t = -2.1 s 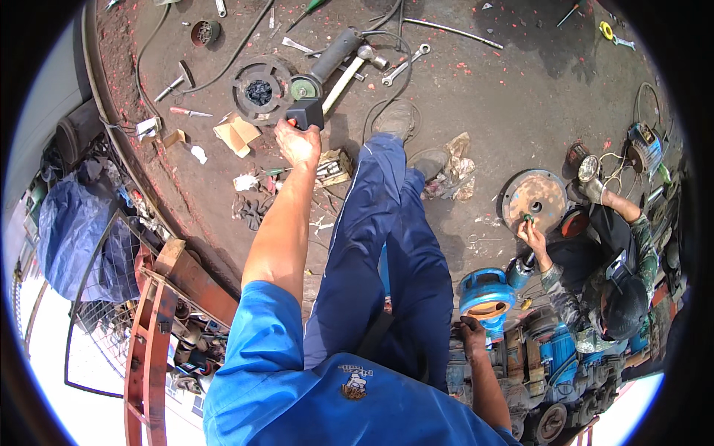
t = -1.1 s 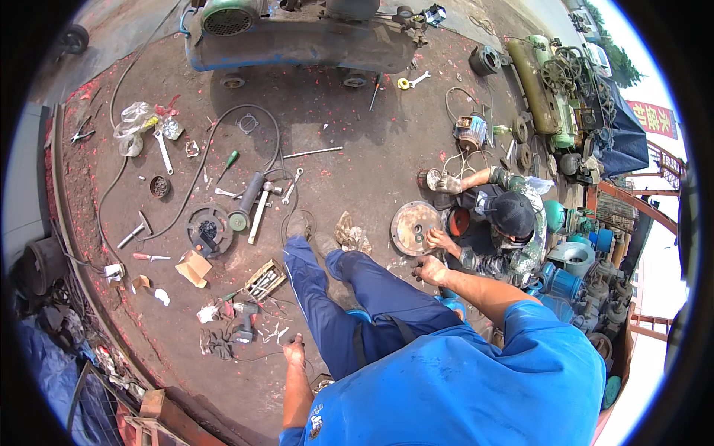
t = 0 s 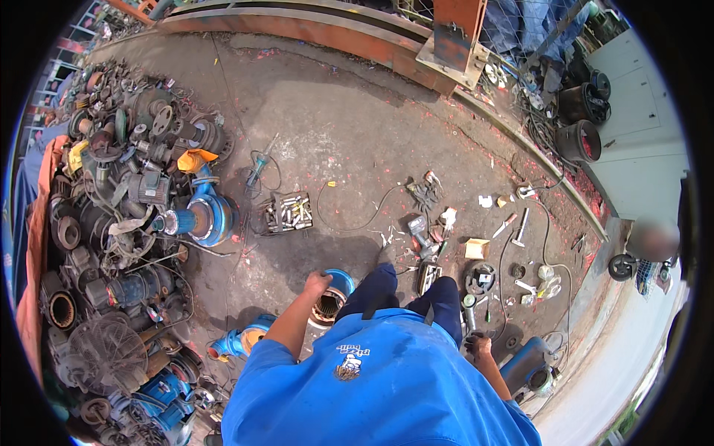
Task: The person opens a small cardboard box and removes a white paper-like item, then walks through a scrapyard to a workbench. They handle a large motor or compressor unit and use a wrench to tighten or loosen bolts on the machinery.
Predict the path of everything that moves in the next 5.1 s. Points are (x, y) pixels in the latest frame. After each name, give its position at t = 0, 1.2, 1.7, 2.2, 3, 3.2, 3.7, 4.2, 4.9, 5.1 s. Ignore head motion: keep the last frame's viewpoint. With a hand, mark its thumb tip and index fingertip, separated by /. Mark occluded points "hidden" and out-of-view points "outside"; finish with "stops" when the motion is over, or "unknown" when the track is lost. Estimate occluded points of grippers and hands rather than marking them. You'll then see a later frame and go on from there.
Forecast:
left hand: (332, 277)/(329, 279) (220, 94)/(224, 96) (160, 57)/(162, 60) (125, 64)/(127, 63) (114, 55)/(114, 56) (105, 59)/(105, 59) (98, 47)/(98, 47) (114, 5)/(115, 5) (120, 4)/(121, 4) (120, 4)/(121, 4)
right hand: (472, 338)/(471, 333) outside outside (159, 1)/(162, 2) (109, 30)/(111, 30) (112, 28)/(114, 27) (125, 15)/(127, 15) (117, 11)/(119, 11) (103, 32)/(105, 32) (105, 30)/(106, 31)

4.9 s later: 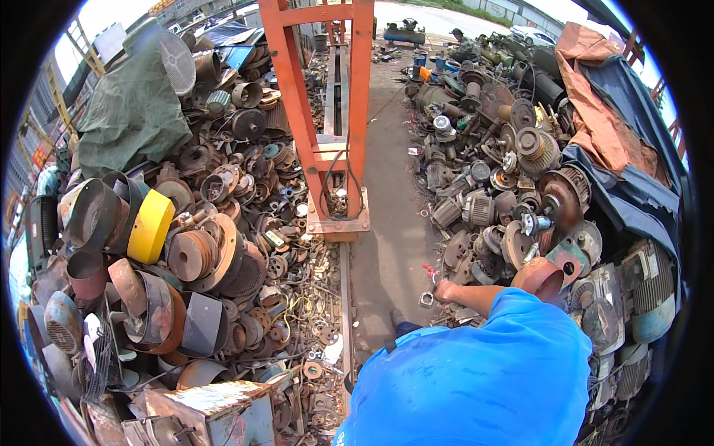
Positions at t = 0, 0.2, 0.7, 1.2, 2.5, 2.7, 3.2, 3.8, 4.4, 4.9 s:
left hand: (307, 371)/(307, 368) (306, 366)/(306, 363) (312, 365)/(312, 363) (314, 369)/(315, 367) (321, 372)/(323, 372) (321, 373)/(323, 373) (323, 374)/(325, 374) (333, 375)/(335, 376) (356, 255)/(358, 257) (397, 153)/(393, 157)
right hand: (441, 299)/(438, 297) (431, 299)/(430, 298) (437, 299)/(436, 298) (439, 299)/(439, 298) (444, 303)/(445, 301) (444, 304)/(446, 302) (442, 307)/(444, 305) (457, 301)/(458, 303) (469, 219)/(469, 219) (477, 210)/(476, 211)

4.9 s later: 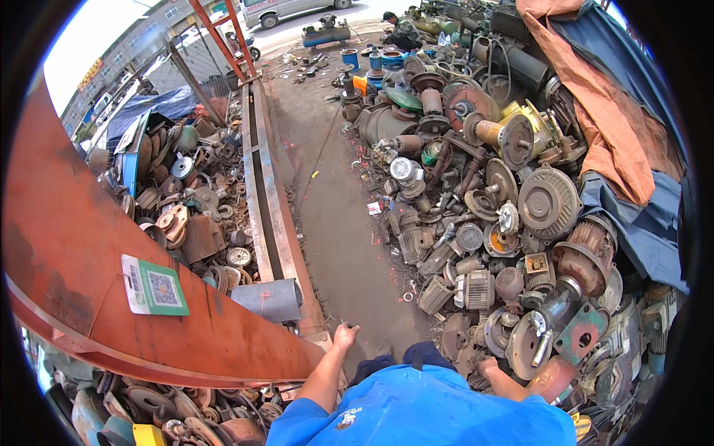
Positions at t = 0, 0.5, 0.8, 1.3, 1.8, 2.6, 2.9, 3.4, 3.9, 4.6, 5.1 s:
left hand: (358, 327)/(354, 328) (323, 256)/(320, 262) (288, 252)/(288, 253) (257, 136)/(257, 140) (258, 137)/(257, 139) (254, 61)/(254, 63) (262, 68)/(261, 70) (270, 43)/(271, 44) (284, 38)/(284, 39) (308, 25)/(307, 26) (316, 20)/(316, 21)
right hand: (479, 371)/(478, 368) (435, 262)/(436, 262) (406, 182)/(407, 182) (363, 150)/(364, 151) (309, 79)/(311, 82) (309, 63)/(311, 64) (302, 38)/(303, 39) (306, 33)/(307, 34) (324, 31)/(326, 32) (339, 17)/(340, 19) (345, 14)/(346, 16)

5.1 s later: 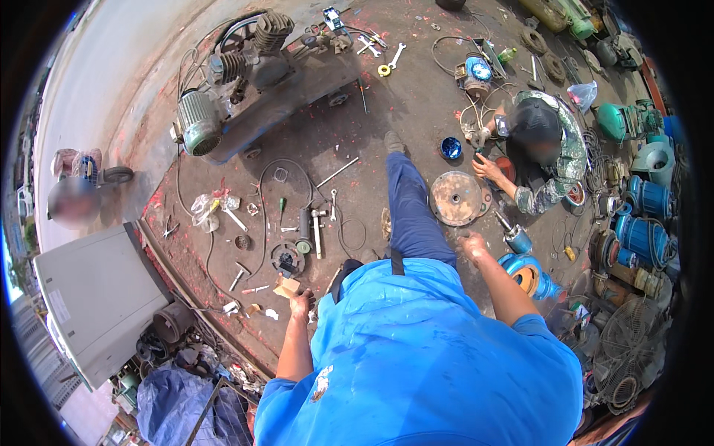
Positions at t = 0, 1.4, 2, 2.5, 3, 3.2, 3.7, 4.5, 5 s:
left hand: (309, 289)/(311, 291) (336, 86)/(339, 91) (338, 88)/(340, 94) (306, 54)/(316, 53) (307, 48)/(312, 50) (306, 45)/(310, 47) (318, 42)/(320, 44) (321, 23)/(316, 19) (319, 28)/(309, 29)
right hand: (458, 239)/(458, 236) (342, 40)/(334, 43) (335, 36)/(341, 36) (333, 37)/(339, 34) (335, 39)/(339, 35) (334, 38)/(339, 35) (335, 38)/(340, 36) (357, 62)/(360, 65) (379, 58)/(381, 61)

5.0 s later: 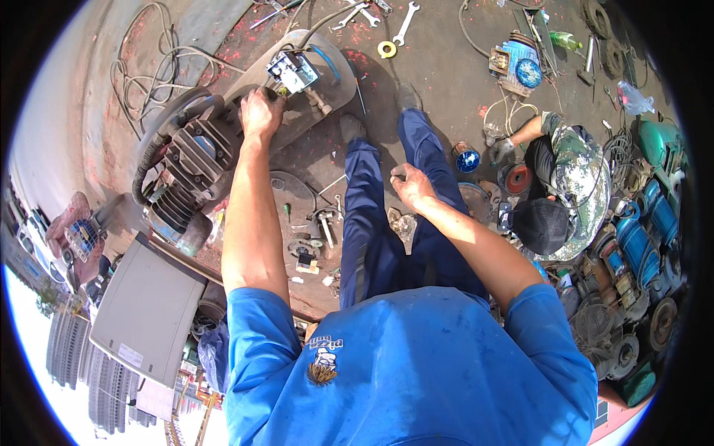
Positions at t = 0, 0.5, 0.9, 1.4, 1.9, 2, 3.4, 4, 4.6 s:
left hand: (282, 100)/(265, 96) (276, 91)/(268, 98) (277, 91)/(276, 94) (282, 86)/(274, 100) (402, 224)/(390, 197) (414, 275)/(403, 244) (166, 262)/(179, 232) (176, 247)/(177, 219) (180, 243)/(175, 218)
right hand: (394, 179)/(396, 172) (407, 180)/(409, 174) (406, 184)/(409, 178) (409, 183)/(411, 177) (391, 207)/(391, 197) (369, 248)/(365, 233) (412, 258)/(414, 243) (416, 256)/(419, 242) (402, 259)/(410, 247)

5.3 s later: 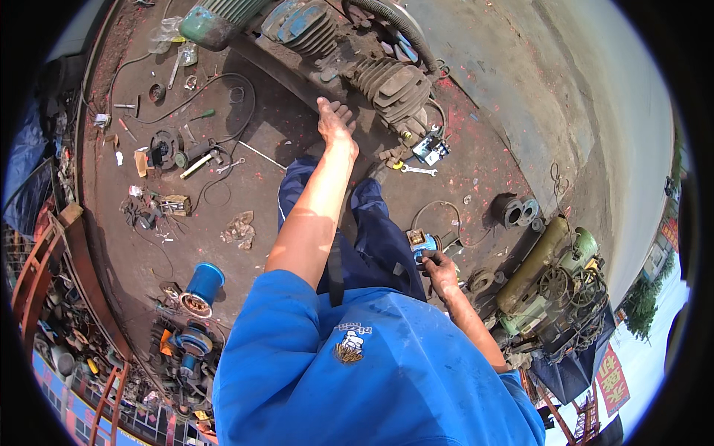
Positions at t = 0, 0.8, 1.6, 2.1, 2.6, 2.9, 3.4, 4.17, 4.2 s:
left hand: (319, 98)/(335, 102) (344, 98)/(373, 80) (232, 58)/(255, 50) (235, 17)/(268, 11) (234, 28)/(269, 15) (232, 27)/(269, 11) (235, 19)/(268, 12) unknown
right hand: (424, 259)/(422, 256) (457, 261)/(455, 256) (429, 256)/(427, 254) (409, 247)/(409, 246) stops

